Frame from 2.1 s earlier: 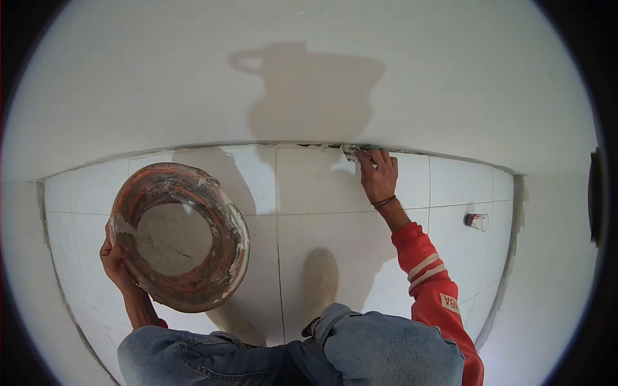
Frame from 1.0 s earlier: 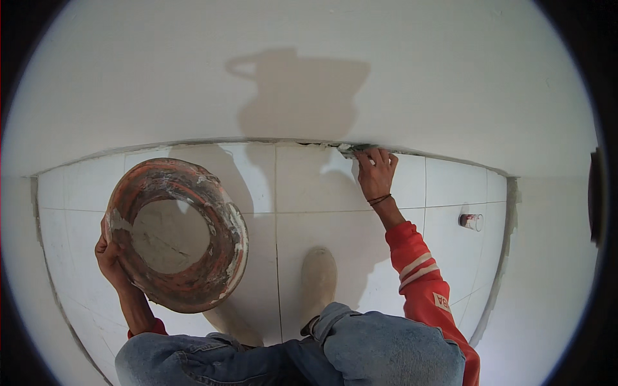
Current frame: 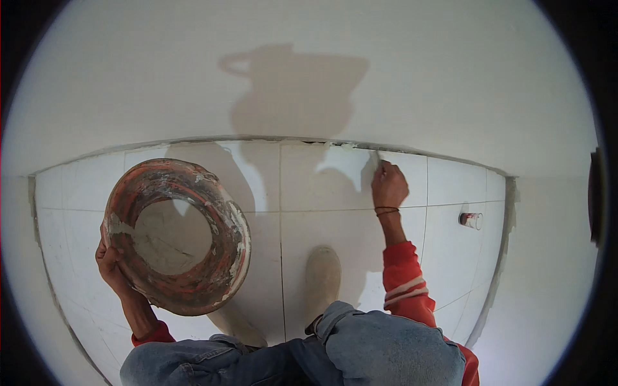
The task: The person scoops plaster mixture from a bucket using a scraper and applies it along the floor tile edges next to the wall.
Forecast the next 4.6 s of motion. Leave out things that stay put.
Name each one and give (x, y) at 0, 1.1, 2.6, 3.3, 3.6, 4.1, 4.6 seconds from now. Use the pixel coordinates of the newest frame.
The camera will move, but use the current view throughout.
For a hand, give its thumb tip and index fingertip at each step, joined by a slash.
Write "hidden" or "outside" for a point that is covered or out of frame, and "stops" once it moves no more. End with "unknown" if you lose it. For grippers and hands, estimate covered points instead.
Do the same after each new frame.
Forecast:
flat metal scraper: (378, 160) (349, 147) (327, 155) (304, 150) (306, 137) (306, 110) (278, 148)
left hand: (117, 250)/(119, 222) (120, 249)/(122, 226) (122, 250)/(123, 220) (118, 240)/(119, 210) (125, 251)/(131, 233) (128, 256)/(132, 244) (121, 251)/(127, 233)
right hand: (377, 169)/(379, 163) (350, 153)/(348, 150) (328, 163)/(320, 155) (315, 158)/(315, 158) (308, 146)/(308, 142) (306, 124)/(297, 112) (292, 153)/(285, 143)

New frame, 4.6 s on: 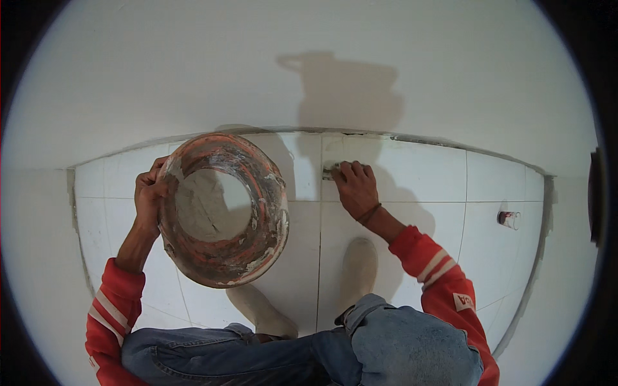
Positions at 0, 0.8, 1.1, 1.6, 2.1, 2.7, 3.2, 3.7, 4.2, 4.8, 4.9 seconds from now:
flat metal scraper: (334, 173) (399, 169) (391, 155) (378, 164) (218, 195) (216, 221) (216, 215) (244, 200) (365, 158) (357, 179) (361, 174)
left hand: (166, 194)/(179, 183) (165, 193)/(177, 185) (168, 192)/(181, 183) (164, 184)/(178, 163) (191, 168)/(193, 173) (193, 176)/(198, 176) (195, 175)/(199, 176) (174, 177)/(186, 155) (165, 181)/(179, 160) (181, 178)/(190, 171) (188, 175)/(192, 172)
right hand: (345, 179)/(341, 170) (403, 173)/(397, 168) (397, 163)/(391, 156) (386, 171)/(382, 165) (221, 203)/(227, 197) (213, 213)/(220, 208) (215, 217)/(222, 204) (250, 186)/(241, 185) (363, 165)/(363, 163) (364, 189)/(356, 179) (366, 183)/(360, 176)

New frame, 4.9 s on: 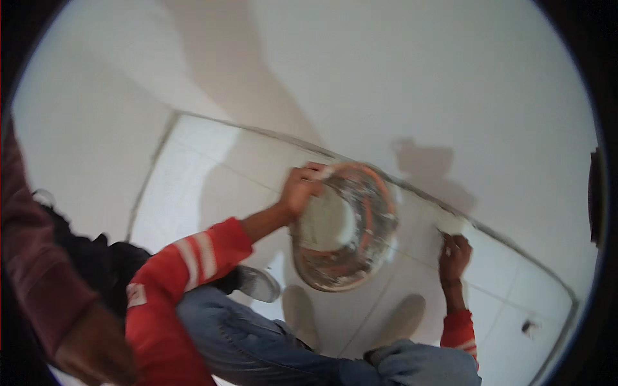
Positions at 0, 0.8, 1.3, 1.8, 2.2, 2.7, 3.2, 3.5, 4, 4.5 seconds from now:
plaster-caked orange bucket: (344, 227) (341, 223) (344, 219) (339, 221) (343, 218) (336, 222) (330, 227) (327, 230) (324, 236) (314, 238)
flat metal scraper: (447, 234) (422, 235) hidden hidden hidden hidden hidden (414, 239) (405, 249) (405, 267)
left hand: (318, 191)/(322, 188) (329, 178)/(328, 178) (336, 180)/(340, 171) (335, 180)/(335, 173) (336, 181)/(338, 173) (332, 190)/(334, 179) (322, 195)/(328, 185) (316, 197)/(322, 186) (311, 202)/(317, 193) (303, 200)/(309, 195)
right hand: (447, 243)/(446, 235) (433, 230)/(436, 220) (433, 235)/(425, 232) (421, 234)/(413, 233) (420, 238)/(412, 238) (419, 248)/(411, 248) (416, 253)/(408, 255) (410, 256)/(402, 255) (410, 259)/(401, 261) (425, 276)/(423, 268)

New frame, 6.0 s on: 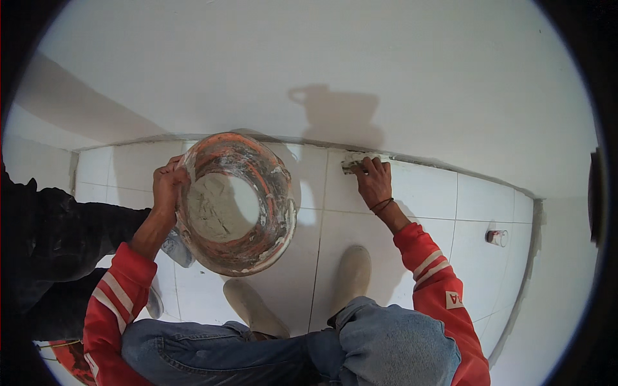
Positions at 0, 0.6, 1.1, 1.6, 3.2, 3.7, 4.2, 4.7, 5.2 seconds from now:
plaster-caked orange bucket: (235, 204) (234, 203) (236, 202) (235, 203) (230, 203) (237, 204) (237, 199) (239, 191) (227, 179)
flat metal scraper: (354, 166) (355, 172) (350, 176) (390, 177) (424, 185) (305, 238) (317, 217) (341, 234) (303, 173)
left hand: (184, 177)/(192, 160) (183, 176)/(193, 160) (184, 174)/(195, 159) (183, 176)/(193, 160) (176, 173)/(187, 158) (189, 173)/(198, 157) (186, 168)/(193, 158) (184, 163)/(191, 165) (190, 156)/(195, 156)
right hand: (359, 171)/(353, 166) (360, 180)/(355, 172) (356, 168)/(361, 173) (398, 170)/(402, 173) (432, 178)/(433, 182) (307, 230)/(319, 232) (329, 232)/(328, 225) (342, 238)/(338, 232) (312, 179)/(307, 182)

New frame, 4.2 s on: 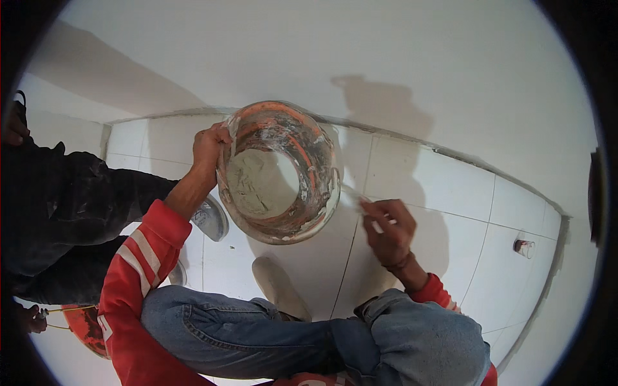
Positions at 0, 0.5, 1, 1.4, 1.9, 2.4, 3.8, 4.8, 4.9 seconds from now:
plaster-caked orange bucket: (277, 173) (279, 165) (267, 154) (265, 153) (268, 156) stops
flat metal scraper: (357, 197) (378, 218) (346, 153) (342, 158) (343, 167) (343, 165) (345, 170) stops
left hand: (227, 138)/(235, 129) (225, 134)/(232, 135) (231, 128)/(236, 128) (227, 125)/(235, 125) (228, 127)/(235, 126) (231, 132)/(234, 125) (232, 127)/(237, 122) stops
right hand: (368, 214)/(368, 206) (378, 223)/(376, 215) (354, 160)/(349, 163) (355, 167)/(349, 168) (353, 172)/(349, 170) (359, 166)/(354, 165) (356, 168)/(350, 165) (362, 163)/(356, 153) (361, 164)/(354, 154)

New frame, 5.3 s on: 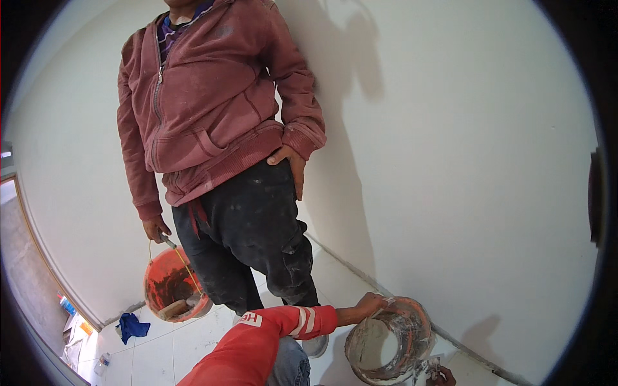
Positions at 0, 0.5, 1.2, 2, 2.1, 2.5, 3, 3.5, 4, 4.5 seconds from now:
plaster-caked orange bucket: (389, 341) (388, 344) (389, 352) (390, 352) (389, 351) (391, 354) (389, 352) (384, 351) (385, 351) (389, 348)
flat metal scraper: (428, 372) (427, 374) (425, 380) outside (413, 384) outside outside (491, 383) outside (454, 376)
left hand: (385, 305)/(387, 306) (389, 308)/(388, 309) (390, 317)/(393, 315) (394, 317)/(395, 314) (394, 317)/(395, 314) (398, 321)/(396, 321) (380, 312)/(383, 312) (375, 311)/(381, 310) (374, 309)/(379, 309) (399, 311)/(389, 313)
right hand: (437, 372)/(439, 364) (442, 373)/(441, 367) (432, 377)/(435, 367) (408, 385)/(409, 378) (418, 380)/(420, 373) outside/(405, 377) outside outside/(489, 385) outside outside/(459, 382)

